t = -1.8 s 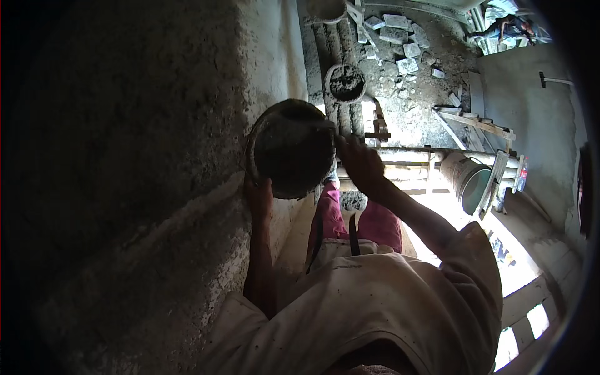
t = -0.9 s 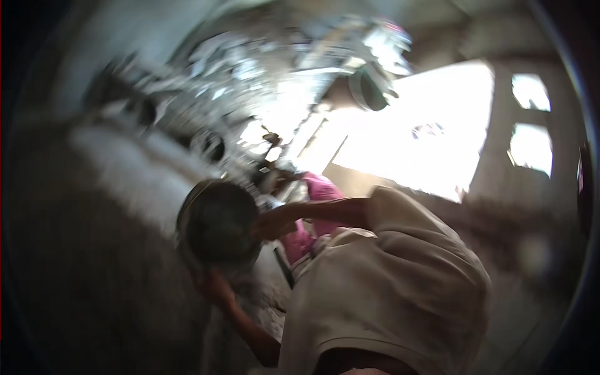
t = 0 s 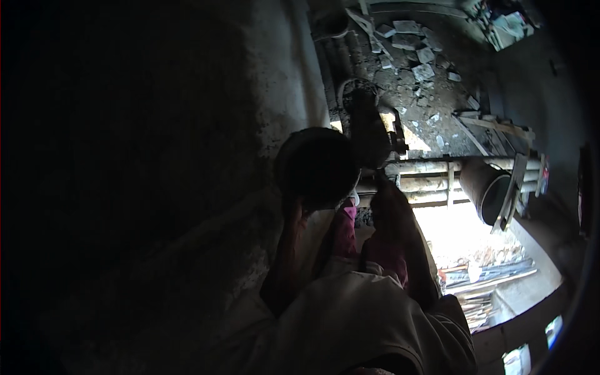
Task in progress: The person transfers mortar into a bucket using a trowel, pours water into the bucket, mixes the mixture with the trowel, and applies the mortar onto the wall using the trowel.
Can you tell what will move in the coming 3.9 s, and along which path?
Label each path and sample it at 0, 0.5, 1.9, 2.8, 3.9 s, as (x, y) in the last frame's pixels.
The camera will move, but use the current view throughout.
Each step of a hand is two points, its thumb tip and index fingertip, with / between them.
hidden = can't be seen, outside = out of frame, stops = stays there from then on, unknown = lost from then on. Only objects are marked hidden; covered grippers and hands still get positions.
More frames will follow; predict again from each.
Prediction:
small mortar bucket: (317, 169) (295, 225) (291, 180) (309, 171) (313, 177)
wooden-handled trowel: (373, 150) (185, 171) (388, 171) (330, 184) (324, 194)
left hand: (301, 195)/(301, 197) (284, 252)/(276, 251) (260, 182)/(255, 166) (256, 185)/(256, 167) (267, 166)/(274, 155)
right hand: (385, 191)/(376, 189) (209, 182)/(203, 183) (382, 215)/(388, 200) (346, 198)/(341, 176) (349, 215)/(348, 221)

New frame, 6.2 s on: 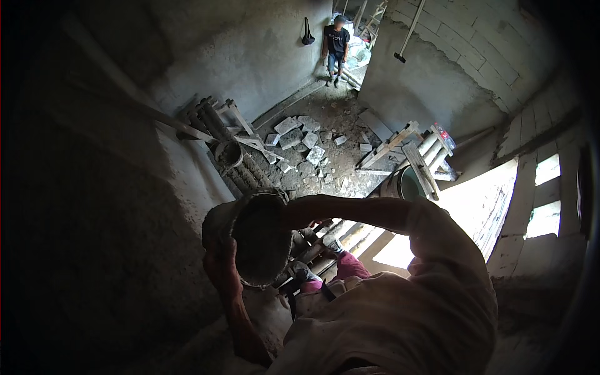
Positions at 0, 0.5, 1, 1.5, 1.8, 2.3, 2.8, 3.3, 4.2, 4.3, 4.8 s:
small mortar bucket: (253, 238) (265, 243) (243, 253) (271, 297) (273, 294) (265, 266) (278, 245) (278, 235) stops
wooden-handled trowel: (265, 228) (281, 260) (263, 244) (254, 203) (146, 295) (309, 219) (275, 195) (273, 192) (278, 208) stops
left hand: (226, 240)/(223, 231) (221, 249)/(224, 243) (235, 268)/(227, 267) (268, 314)/(270, 318) (263, 316)/(264, 318) (261, 278)/(260, 282) (269, 257)/(272, 261) (270, 246)/(270, 247) (273, 243)/(274, 244) stops
right hand: (283, 222)/(283, 219) (301, 261)/(301, 270) (286, 251)/(286, 257) (238, 234)/(242, 227) (172, 307)/(168, 298) (326, 231)/(326, 226) (289, 199)/(289, 193) (286, 195)/(285, 189) (283, 209)/(285, 207) stops

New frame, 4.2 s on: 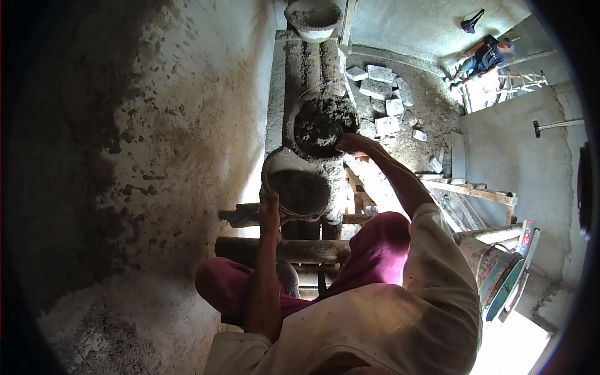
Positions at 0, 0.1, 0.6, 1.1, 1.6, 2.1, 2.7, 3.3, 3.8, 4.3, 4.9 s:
wooden-handled trowel: (328, 142) (329, 141) (332, 148) (328, 142) (319, 106) (341, 139) (340, 133) (325, 102) (325, 97) (321, 123) (348, 117)
right hand: (335, 152)/(339, 151) (344, 151)/(345, 149) (338, 152)/(342, 155) (350, 161)/(352, 160) (351, 123)/(344, 115) (358, 150)/(359, 146) (350, 136)/(352, 133) (343, 104)/(343, 101) (344, 104)/(341, 96) (343, 128)/(343, 126) (349, 136)/(354, 127)

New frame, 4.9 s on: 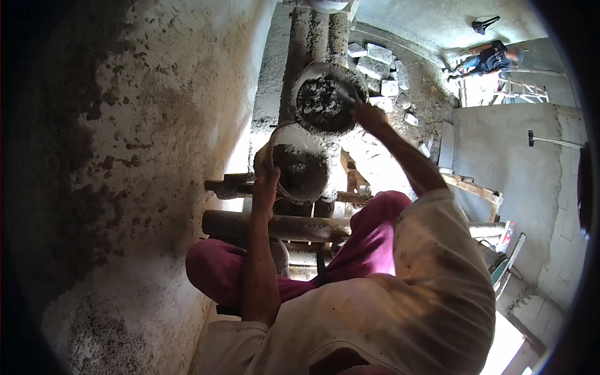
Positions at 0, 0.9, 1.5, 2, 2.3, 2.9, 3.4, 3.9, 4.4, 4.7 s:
wooden-handled trowel: (349, 95) (321, 118) (331, 119) (314, 113) (311, 77) (337, 80) (327, 108) (323, 114) (325, 121) (334, 115)
left hand: (273, 172)/(270, 167) (268, 172)/(271, 179) (266, 173)/(267, 180) (266, 175)/(264, 172) (282, 168)/(282, 168) (273, 177)/(272, 176) (270, 178)/(269, 178) stops
right hand: (349, 114)/(354, 106) (328, 122)/(339, 129) (350, 136)/(353, 139) (351, 127)/(341, 114) (326, 82)/(331, 78) (356, 93)/(360, 88) (329, 125)/(333, 125) (326, 125)/(331, 129) (330, 128)/(335, 133) (349, 133)/(347, 134)

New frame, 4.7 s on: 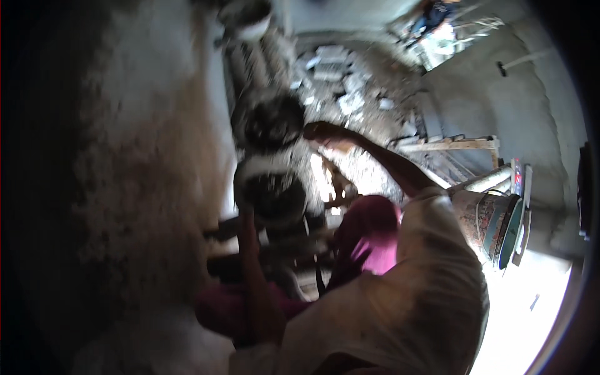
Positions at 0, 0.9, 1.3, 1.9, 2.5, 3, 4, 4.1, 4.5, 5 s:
small mortar bucket: (271, 191) (276, 187) (266, 201) (271, 195) (271, 197) (276, 189) (269, 196) (275, 192) (273, 211) (270, 210)
wooden-handled trowel: (289, 129) (272, 96) (267, 118) (282, 129) (286, 132) (285, 164) (287, 188) (297, 188) (299, 222) (284, 204)
left hand: (251, 208)/(251, 204) (260, 206)/(258, 206) (263, 212)/(261, 210) (260, 211)/(261, 209) (260, 212)/(260, 211) (261, 208)/(261, 208) (258, 212)/(250, 205) (270, 209)/(261, 202) (256, 188)/(257, 199) (242, 195)/(245, 210)
right hand: (308, 141)/(309, 142) (289, 109)/(288, 104) (301, 117)/(301, 112) (298, 138)/(303, 137) (303, 141)/(307, 138) (329, 171)/(315, 162) (346, 193)/(340, 172) (371, 213)/(369, 194) (434, 347)/(436, 337) outside

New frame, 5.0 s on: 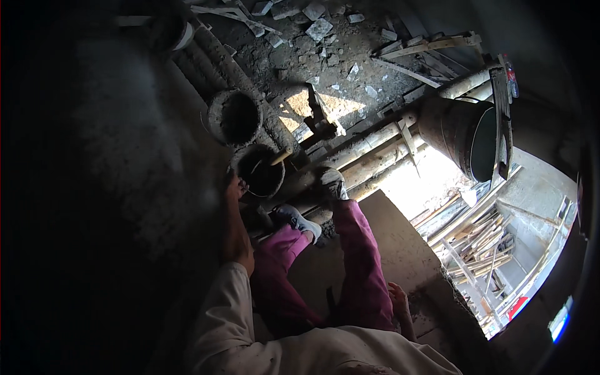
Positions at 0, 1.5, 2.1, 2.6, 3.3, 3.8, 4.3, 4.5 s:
small mortar bucket: (257, 172) (411, 152) (399, 157) (402, 157) (397, 156) stops
wooden-handled trowel: (265, 163) (419, 165) (406, 166) (415, 164) (411, 162) stops
white plastic water scoop: hidden hidden hidden (481, 159) (473, 166) (485, 156) (471, 143) (466, 139)
left hand: (234, 170)/(240, 179) (406, 163)/(396, 169) (387, 144)/(379, 139) (384, 141)/(387, 141) (372, 142)/(372, 147) (370, 140)/(368, 145) (371, 141)/(363, 140) (375, 143)/(367, 141)
right hand: (389, 294)/(391, 284) (478, 161)/(479, 152) (458, 138)/(458, 132) (489, 173)/(490, 162) (480, 181)/(485, 167) (490, 167)/(490, 157) (438, 171)/(440, 161) (416, 183)/(415, 170)

